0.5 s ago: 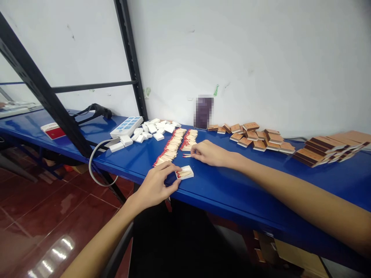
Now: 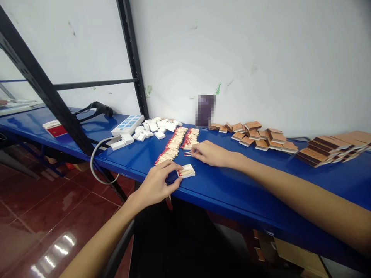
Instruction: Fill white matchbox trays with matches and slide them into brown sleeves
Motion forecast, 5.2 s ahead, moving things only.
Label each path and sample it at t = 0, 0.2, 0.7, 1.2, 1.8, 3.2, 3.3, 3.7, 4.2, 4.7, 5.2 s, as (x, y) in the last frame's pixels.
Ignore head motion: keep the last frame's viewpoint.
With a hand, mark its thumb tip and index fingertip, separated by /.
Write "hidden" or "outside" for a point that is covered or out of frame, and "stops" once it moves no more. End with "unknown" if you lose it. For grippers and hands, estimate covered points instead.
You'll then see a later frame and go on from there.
red-tipped match: hidden hidden hidden (188, 153) (185, 165) hidden hidden hidden hidden hidden hidden
red-tipped match: hidden hidden hidden hidden hidden (187, 157) (188, 159) (184, 167) hidden hidden hidden
red-tipped match: hidden hidden hidden hidden hidden hidden hidden hidden (190, 153) (189, 156) (185, 167)
left hand: (180, 178)/(184, 171) (180, 178)/(184, 165) (180, 178)/(185, 174) (181, 177)/(186, 173) (180, 177)/(183, 169) (181, 177)/(184, 172) (181, 178)/(184, 167) (181, 178)/(181, 160) (181, 177)/(185, 172) stops
right hand: (192, 155)/(194, 157) (193, 155)/(195, 158) (190, 159)/(192, 163) (194, 151)/(193, 153) (188, 165)/(192, 170) (194, 157)/(196, 161) (194, 157)/(197, 162) (194, 170)/(196, 174) (196, 151)/(195, 151) (194, 154)/(197, 157) (187, 166)/(193, 170)

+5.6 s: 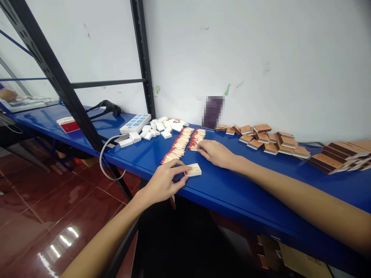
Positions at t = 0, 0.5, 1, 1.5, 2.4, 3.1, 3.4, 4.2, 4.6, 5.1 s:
red-tipped match: hidden (196, 156) (190, 166) hidden hidden hidden hidden hidden hidden hidden
left hand: (187, 177)/(194, 171) (188, 177)/(191, 165) (187, 177)/(191, 163) (188, 177)/(191, 172) (188, 176)/(191, 166) (188, 176)/(192, 170) (187, 176)/(192, 169) (187, 176)/(191, 170) (186, 177)/(189, 154) (188, 176)/(191, 171)
right hand: (199, 150)/(200, 153) (201, 156)/(203, 160) (196, 169)/(201, 173) (191, 162)/(186, 164) (199, 152)/(201, 157) (199, 151)/(198, 154) (199, 150)/(198, 152) (200, 155)/(204, 158) (201, 159)/(206, 160) (199, 154)/(202, 156)

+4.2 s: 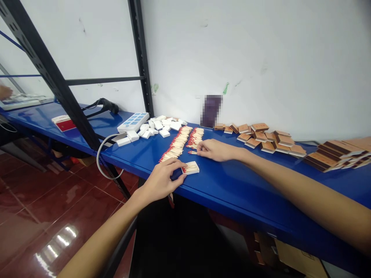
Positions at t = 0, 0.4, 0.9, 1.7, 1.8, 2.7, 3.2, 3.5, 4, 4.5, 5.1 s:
red-tipped match: hidden hidden hidden (194, 151) (195, 153) (188, 163) hidden hidden hidden hidden hidden
red-tipped match: hidden hidden hidden hidden hidden hidden hidden (197, 148) (188, 164) hidden hidden
left hand: (185, 175)/(189, 169) (184, 176)/(187, 153) (185, 175)/(189, 170) (184, 176)/(193, 164) (184, 176)/(192, 164) (184, 175)/(189, 169) (184, 174)/(188, 164) (184, 173)/(188, 164) (184, 174)/(190, 161) (185, 173)/(191, 165) (184, 173)/(191, 164)
right hand: (198, 154)/(202, 156) (199, 158)/(204, 159) (197, 152)/(200, 154) (201, 153)/(204, 157) (201, 155)/(205, 158) (192, 163)/(196, 165) (201, 148)/(201, 150) (202, 149)/(203, 152) (197, 167)/(196, 170) (200, 149)/(199, 150) (196, 148)/(195, 150)

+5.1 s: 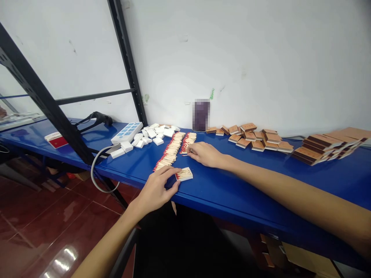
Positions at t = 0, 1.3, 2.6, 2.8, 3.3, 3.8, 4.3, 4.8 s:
red-tipped match: (185, 154) (188, 162) hidden hidden hidden hidden hidden hidden
right hand: (190, 154)/(189, 155) (192, 164)/(191, 162) (199, 159)/(199, 159) (201, 158)/(201, 159) (199, 155)/(201, 158) (199, 159)/(200, 160) (199, 156)/(203, 158) (199, 161)/(202, 163)

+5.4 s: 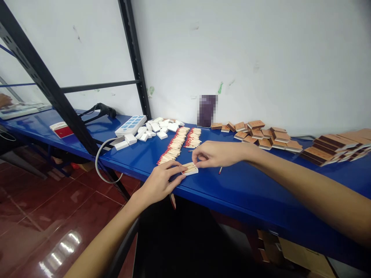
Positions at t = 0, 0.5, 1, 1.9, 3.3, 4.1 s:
white matchbox tray: (190, 169) (191, 170) (191, 169) (192, 170) (208, 176) hidden
brown matchbox sleeve: hidden hidden hidden (216, 180) (223, 177) (209, 185)
left hand: (184, 176)/(190, 171) (184, 176)/(189, 172) (182, 175)/(191, 170) (180, 176)/(193, 170) (201, 183)/(209, 178) (212, 197)/(207, 170)
right hand: (200, 166)/(199, 167) (202, 168)/(203, 169) (242, 142)/(239, 138) (215, 189)/(212, 178) (220, 185)/(216, 171) (219, 192)/(207, 188)

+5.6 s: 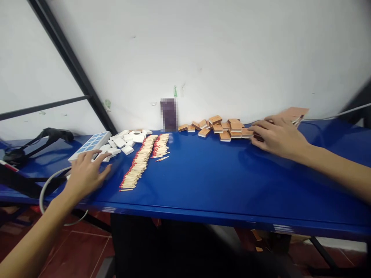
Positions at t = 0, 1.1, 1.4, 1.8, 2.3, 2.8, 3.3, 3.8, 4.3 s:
white matchbox tray: hidden (178, 193) (174, 192) (166, 187) (163, 185) stops
brown matchbox sleeve: (261, 133) (211, 151) stops
red-tipped match: (162, 158) (162, 158) (160, 161) (157, 164) (155, 164) (161, 188) stops
left hand: (110, 163)/(109, 154) (180, 200)/(181, 193) (172, 201)/(166, 180) (165, 194)/(161, 187) (160, 190)/(156, 185) (157, 191)/(156, 182) (157, 192)/(157, 178) (158, 193)/(157, 181) (159, 194)/(158, 181)
right hand: (251, 135)/(249, 133) (178, 162)/(173, 160) (165, 159)/(166, 161) (159, 162)/(166, 162) (159, 162)/(165, 164) (156, 157)/(160, 160) (158, 159)/(159, 161) (159, 158)/(161, 161) (163, 165)/(164, 167)

